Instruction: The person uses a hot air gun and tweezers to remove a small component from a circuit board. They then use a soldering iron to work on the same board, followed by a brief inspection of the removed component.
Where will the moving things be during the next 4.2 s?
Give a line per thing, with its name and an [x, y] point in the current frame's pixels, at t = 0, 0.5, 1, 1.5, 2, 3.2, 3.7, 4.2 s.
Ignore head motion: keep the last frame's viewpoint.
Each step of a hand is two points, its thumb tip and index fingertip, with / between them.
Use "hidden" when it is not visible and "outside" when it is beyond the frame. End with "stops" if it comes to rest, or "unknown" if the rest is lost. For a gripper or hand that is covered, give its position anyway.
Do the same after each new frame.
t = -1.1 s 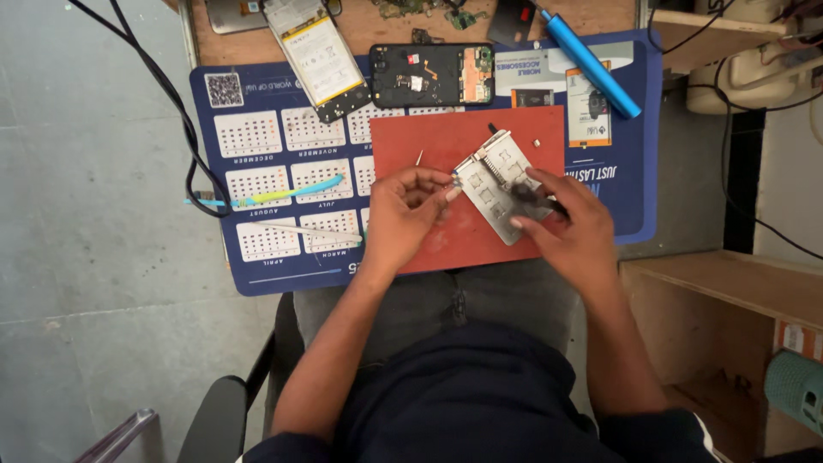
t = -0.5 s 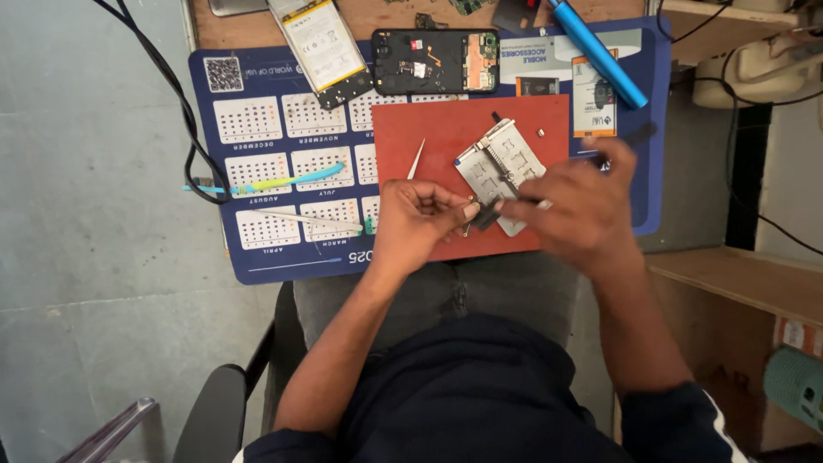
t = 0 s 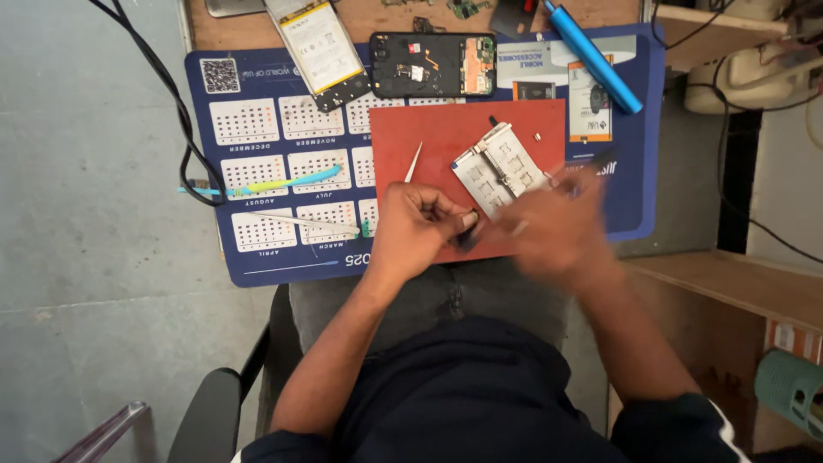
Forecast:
small circuit board: [467, 225] [455, 241] [472, 266] [508, 294] [512, 307] [513, 314] [501, 311] [497, 304]
black cleaning brush: [540, 195] [610, 163] [546, 268] [611, 320] [619, 338] [620, 350] [593, 337] [592, 325]
left hand: [471, 218]/[467, 223] [460, 232]/[453, 237] [473, 256]/[474, 255] [491, 317]/[473, 290] [493, 324]/[480, 308] [493, 328]/[476, 308] [485, 319]/[471, 303] [480, 309]/[466, 287]
right hand: [490, 230]/[479, 234] [550, 185]/[576, 153] [479, 275]/[480, 238] [519, 305]/[529, 271] [516, 320]/[532, 284] [519, 333]/[532, 293] [525, 299]/[517, 306] [528, 287]/[511, 304]

